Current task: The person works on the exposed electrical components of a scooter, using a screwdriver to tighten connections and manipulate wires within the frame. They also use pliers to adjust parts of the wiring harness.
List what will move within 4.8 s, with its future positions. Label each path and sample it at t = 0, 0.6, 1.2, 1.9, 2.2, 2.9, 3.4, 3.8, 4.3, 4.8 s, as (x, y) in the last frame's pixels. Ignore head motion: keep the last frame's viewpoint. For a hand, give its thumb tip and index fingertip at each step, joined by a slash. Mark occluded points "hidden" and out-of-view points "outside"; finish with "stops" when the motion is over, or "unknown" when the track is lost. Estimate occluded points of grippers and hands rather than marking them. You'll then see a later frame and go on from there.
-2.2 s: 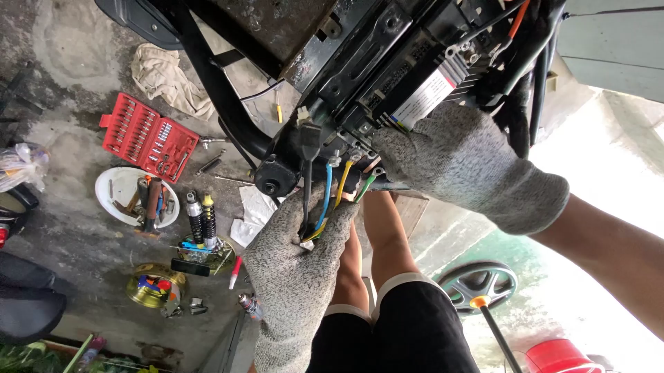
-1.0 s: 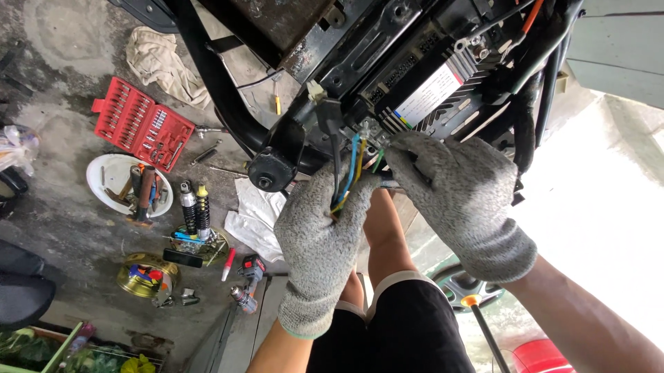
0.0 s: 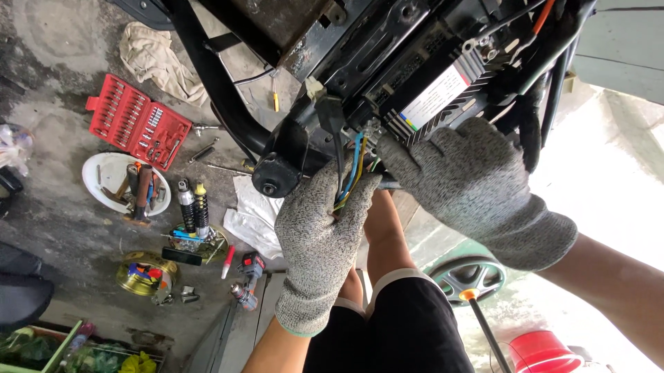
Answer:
wire harness with blue, yellow and green wires: (353, 170) (356, 171) (357, 168) (363, 163) (366, 163) (369, 159) (367, 159) (370, 159) (370, 158) (362, 162)
left hand: (376, 183)/(354, 156) (376, 188)/(355, 160) (378, 189)/(356, 162) (376, 190)/(363, 180) (374, 190)/(364, 171) (380, 184)/(364, 176) (378, 185)/(364, 162) (379, 183)/(363, 174) (380, 183)/(364, 162) (379, 187)/(350, 151)
right hand: (400, 159)/(381, 129) (413, 159)/(397, 135) (413, 154)/(389, 134) (394, 158)/(400, 128) (403, 154)/(396, 133) (385, 150)/(400, 137) (395, 153)/(399, 138) (394, 154)/(397, 131) (385, 149)/(396, 134) (389, 150)/(409, 133)

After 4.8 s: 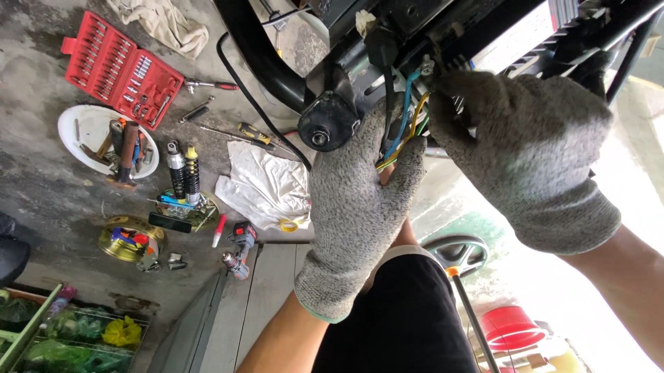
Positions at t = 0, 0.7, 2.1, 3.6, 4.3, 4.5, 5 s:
wire harness with blue, yellow and green wires: (407, 120) (408, 108) stops
left hand: (423, 150)/(394, 106) (414, 132)/(402, 120) (416, 131)/(403, 116) stops
right hand: (433, 109)/(459, 91) (430, 93)/(447, 86) (429, 104)/(438, 90) (441, 95)/(449, 76) (430, 111)/(442, 88) (426, 104)/(449, 84) (424, 104)/(439, 83)

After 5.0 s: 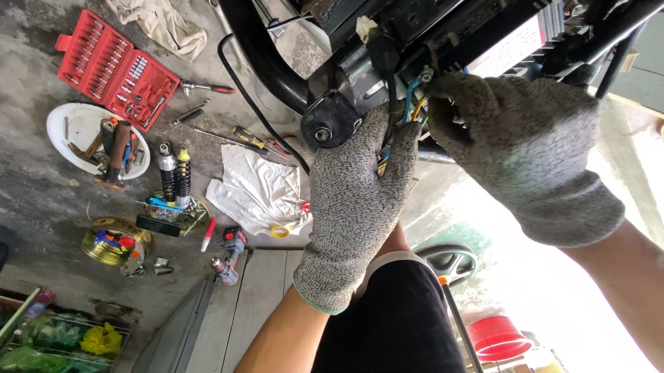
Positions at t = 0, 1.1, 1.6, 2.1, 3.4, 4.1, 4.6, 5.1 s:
left hand: (417, 136)/(405, 112) (412, 131)/(400, 119) (411, 132)/(399, 120) (408, 135)/(394, 118) (422, 138)/(407, 136) (411, 140)/(395, 120) (413, 138)/(397, 126) (410, 133)/(397, 137)
right hand: (424, 107)/(439, 88) (422, 102)/(450, 90) (428, 99)/(445, 88) (425, 104)/(448, 87) (424, 91)/(436, 74) (427, 100)/(448, 92) (426, 105)/(437, 88) (418, 93)/(435, 81)

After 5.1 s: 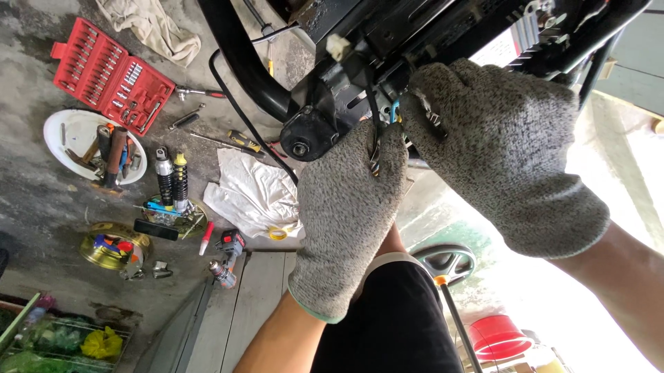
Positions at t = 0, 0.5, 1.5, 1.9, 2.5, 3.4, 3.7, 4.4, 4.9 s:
wire harness with blue, yellow and green wires: (392, 114) (393, 111) (395, 114) (389, 115) (394, 114) (393, 116) (376, 126) stops
yellow and black screwdriver: (241, 139) (241, 139) (241, 139) (241, 139) (241, 139) (241, 139) (241, 139) (241, 139) (229, 160)
left hand: (400, 139)/(387, 143) (400, 131)/(387, 136) (399, 136)/(386, 137) (396, 136)/(385, 135) (396, 136)/(386, 134) (399, 141)/(381, 124) (359, 195)/(322, 144) (229, 192)/(204, 187) (204, 154)/(199, 161)
right hand: (406, 100)/(422, 89) (407, 105)/(419, 86) (412, 118)/(423, 92) (401, 118)/(420, 89) (408, 108)/(420, 87) (408, 95)/(421, 81) (423, 77)/(432, 59) (353, 217)/(344, 210) unknown

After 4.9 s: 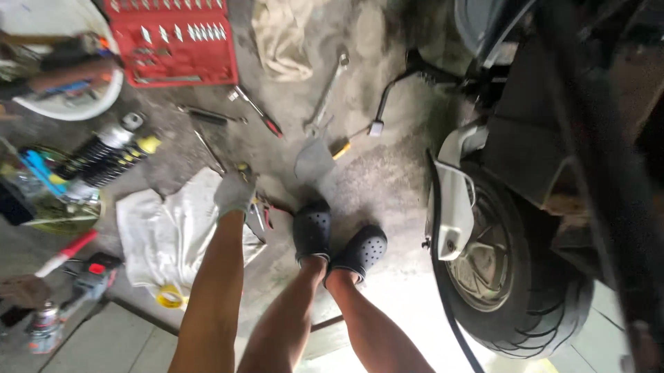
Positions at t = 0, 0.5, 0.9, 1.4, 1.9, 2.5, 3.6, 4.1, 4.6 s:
yellow and black screwdriver: (242, 173) (238, 210) (264, 321) (389, 292) (405, 275) (386, 261) (413, 226) (421, 220) (420, 220)
left hand: (258, 177)/(241, 175) (266, 221)/(245, 218) outside unknown

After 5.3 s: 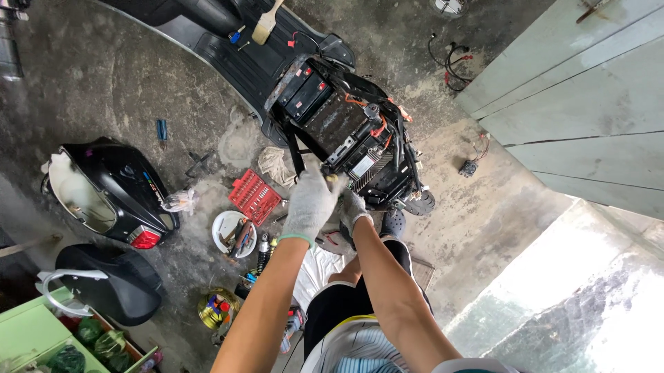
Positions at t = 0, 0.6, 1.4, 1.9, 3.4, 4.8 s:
left hand: (340, 181)/(325, 169) (335, 181)/(322, 183) (340, 187)/(328, 189) (341, 198)/(329, 193) (336, 190)/(326, 194) (350, 192)/(324, 168)

